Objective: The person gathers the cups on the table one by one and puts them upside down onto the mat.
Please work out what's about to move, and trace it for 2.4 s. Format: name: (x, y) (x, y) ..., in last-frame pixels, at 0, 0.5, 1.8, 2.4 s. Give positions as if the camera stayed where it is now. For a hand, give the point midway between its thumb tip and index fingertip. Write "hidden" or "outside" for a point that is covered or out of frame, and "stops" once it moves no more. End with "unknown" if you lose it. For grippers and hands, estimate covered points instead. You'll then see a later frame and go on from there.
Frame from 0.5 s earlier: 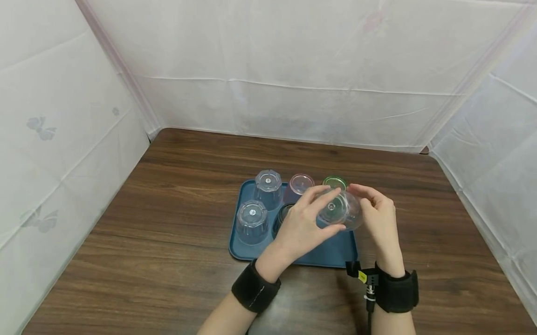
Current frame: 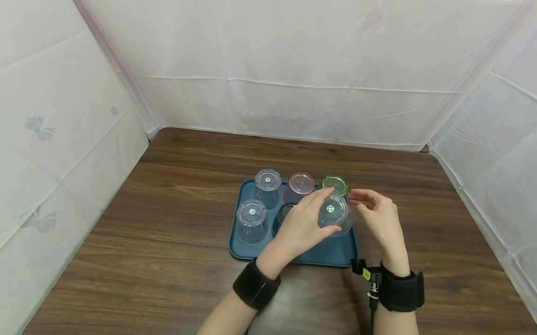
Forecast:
clear plastic cup: (335, 215) (333, 225) (330, 229) (330, 229)
left hand: (331, 210) (333, 222) stops
right hand: (350, 197) (345, 230) (344, 235) (343, 235)

